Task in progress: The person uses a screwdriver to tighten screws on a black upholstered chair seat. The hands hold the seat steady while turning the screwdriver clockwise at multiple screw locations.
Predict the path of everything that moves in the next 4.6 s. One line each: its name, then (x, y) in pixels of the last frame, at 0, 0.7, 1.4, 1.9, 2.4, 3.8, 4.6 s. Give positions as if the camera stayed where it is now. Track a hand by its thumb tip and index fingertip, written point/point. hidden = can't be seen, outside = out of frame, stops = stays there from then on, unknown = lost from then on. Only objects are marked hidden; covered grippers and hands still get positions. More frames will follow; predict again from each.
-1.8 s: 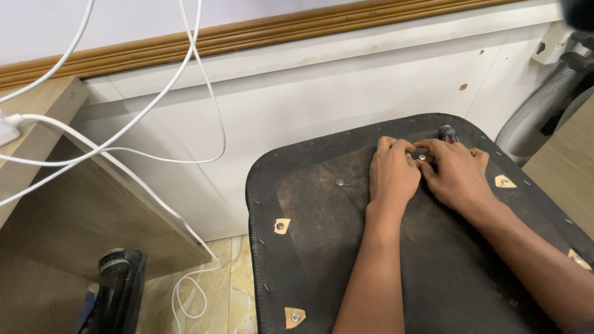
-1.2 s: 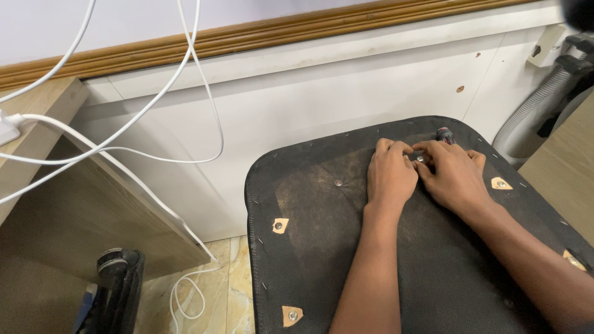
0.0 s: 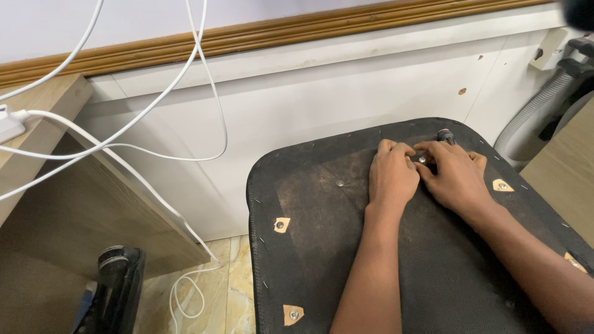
red and black screwdriver: (446, 138) (446, 138) (446, 138) (446, 138) (446, 138) (472, 142) (588, 161)
black upholstered chair seat: (421, 245) (421, 245) (421, 245) (421, 245) (421, 245) (421, 245) (509, 246)
long silver screw: (422, 159) (423, 158) (426, 154) (434, 145) hidden (456, 181) hidden
left hand: (408, 157)/(410, 154) (408, 157)/(409, 152) (411, 157)/(413, 150) (420, 149)/(422, 146) (431, 153)/(428, 145) (400, 152)/(400, 150) (496, 164)/(487, 164)
right hand: (418, 167)/(418, 149) (422, 166)/(416, 147) (424, 163)/(417, 145) (433, 153)/(427, 136) (434, 144)/(440, 130) (458, 166)/(477, 138) (558, 183)/(578, 177)

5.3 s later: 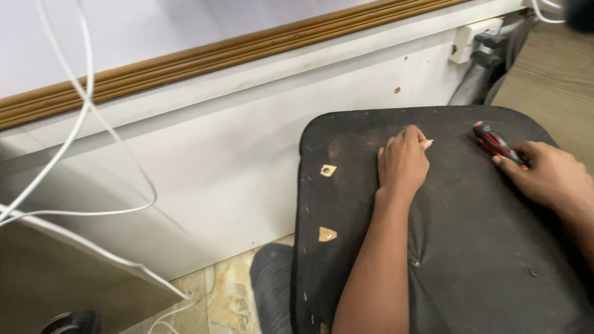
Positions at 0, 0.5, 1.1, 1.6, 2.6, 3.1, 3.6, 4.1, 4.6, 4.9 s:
red and black screwdriver: (501, 148) (443, 91) (433, 117) (434, 116) (422, 123) (409, 115) (409, 120) (417, 122) (411, 121) (411, 117)
black upholstered chair seat: (450, 223) (429, 221) (419, 218) stops
left hand: (427, 140)/(421, 145) (361, 147)/(364, 145) (364, 150)/(362, 152) (362, 150)/(355, 135) (377, 148)/(374, 154) stops
right hand: (498, 162)/(513, 152) (423, 92)/(426, 90) (408, 118)/(418, 116) (410, 115)/(421, 112) (402, 126)/(413, 117) (391, 125)/(402, 112) (388, 130)/(401, 108) (388, 131)/(404, 113) (385, 132)/(402, 112) (392, 121)/(407, 111)

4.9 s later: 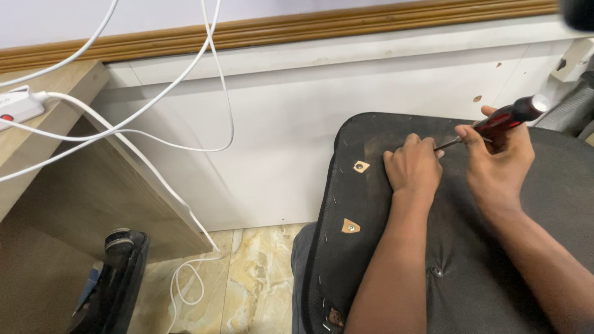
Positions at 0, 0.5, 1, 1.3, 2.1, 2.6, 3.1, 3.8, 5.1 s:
red and black screwdriver: (494, 123) (487, 123) (493, 125) (489, 121) (481, 116) (480, 120) (496, 127) (501, 125) (466, 115)
left hand: (440, 152)/(431, 158) (436, 153)/(427, 158) (438, 156)/(428, 161) (437, 155)/(428, 159) (434, 155)/(429, 159) (438, 155)/(429, 160) (435, 156)/(427, 161) (428, 161)/(428, 151) (459, 134)/(444, 127)
right hand: (464, 126)/(484, 118) (462, 129)/(483, 110) (459, 130)/(487, 111) (463, 133)/(485, 112) (463, 126)/(474, 108) (451, 130)/(482, 107) (483, 124)/(547, 89) (497, 129)/(555, 92) (469, 119)/(499, 85)

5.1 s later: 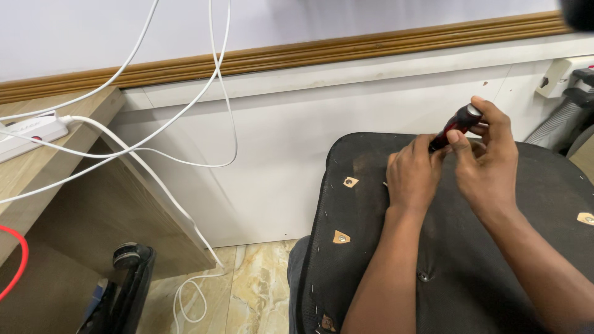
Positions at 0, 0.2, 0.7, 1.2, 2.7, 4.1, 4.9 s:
left hand: (446, 148)/(433, 141) (452, 163)/(427, 137) (424, 172)/(417, 164) (421, 171)/(419, 165) (430, 165)/(429, 153) (460, 146)/(448, 134) (457, 141)/(448, 130)
right hand: (452, 134)/(476, 104) (460, 128)/(485, 99) (470, 128)/(498, 99) (466, 124)/(494, 91) (474, 126)/(490, 98) (470, 121)/(485, 103) (463, 127)/(483, 99)

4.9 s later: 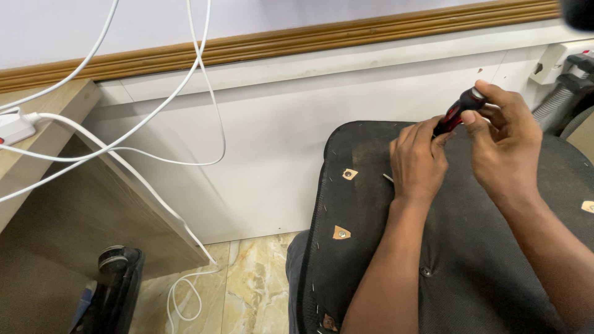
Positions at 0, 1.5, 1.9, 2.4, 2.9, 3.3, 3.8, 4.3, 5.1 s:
red and black screwdriver: (451, 119) (457, 118) (459, 120) (459, 123) (466, 146) (467, 150) (461, 144) (462, 143) (468, 110)
left hand: (453, 131)/(443, 120) (456, 134)/(446, 117) (460, 139)/(448, 118) (462, 138)/(450, 122) (466, 152)/(456, 139) (446, 152)/(441, 158) (438, 142)/(460, 151) (443, 140)/(459, 153) (408, 133)/(409, 142)
right hand: (460, 117)/(480, 87) (460, 119)/(483, 87) (469, 112)/(490, 84) (472, 118)/(492, 86) (475, 142)/(502, 122) (476, 157)/(498, 136) (480, 150)/(501, 121) (482, 144)/(503, 116) (478, 108)/(521, 71)

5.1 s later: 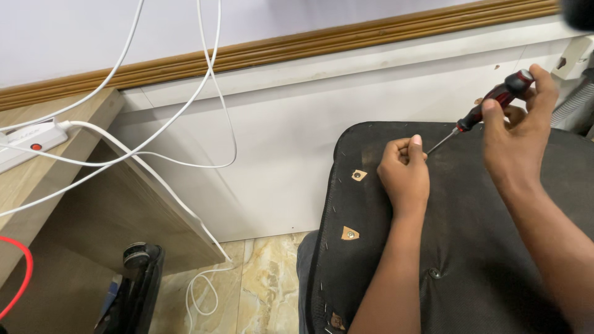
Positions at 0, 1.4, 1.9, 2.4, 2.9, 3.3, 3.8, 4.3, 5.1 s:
left hand: (417, 136)/(419, 144) (414, 148)/(416, 154) (408, 139)/(411, 148) (399, 138)/(406, 148) (381, 138)/(392, 146) (385, 140)/(395, 147) (388, 138)/(396, 147) (390, 140)/(399, 150) (390, 139)/(400, 151)
right hand: (490, 110)/(534, 71) (497, 95)/(543, 66) (493, 104)/(530, 67) (502, 97)/(530, 65) (501, 92)/(525, 62) (503, 92)/(530, 63) (494, 91)/(525, 64) (496, 89)/(515, 62) (498, 90)/(521, 60)

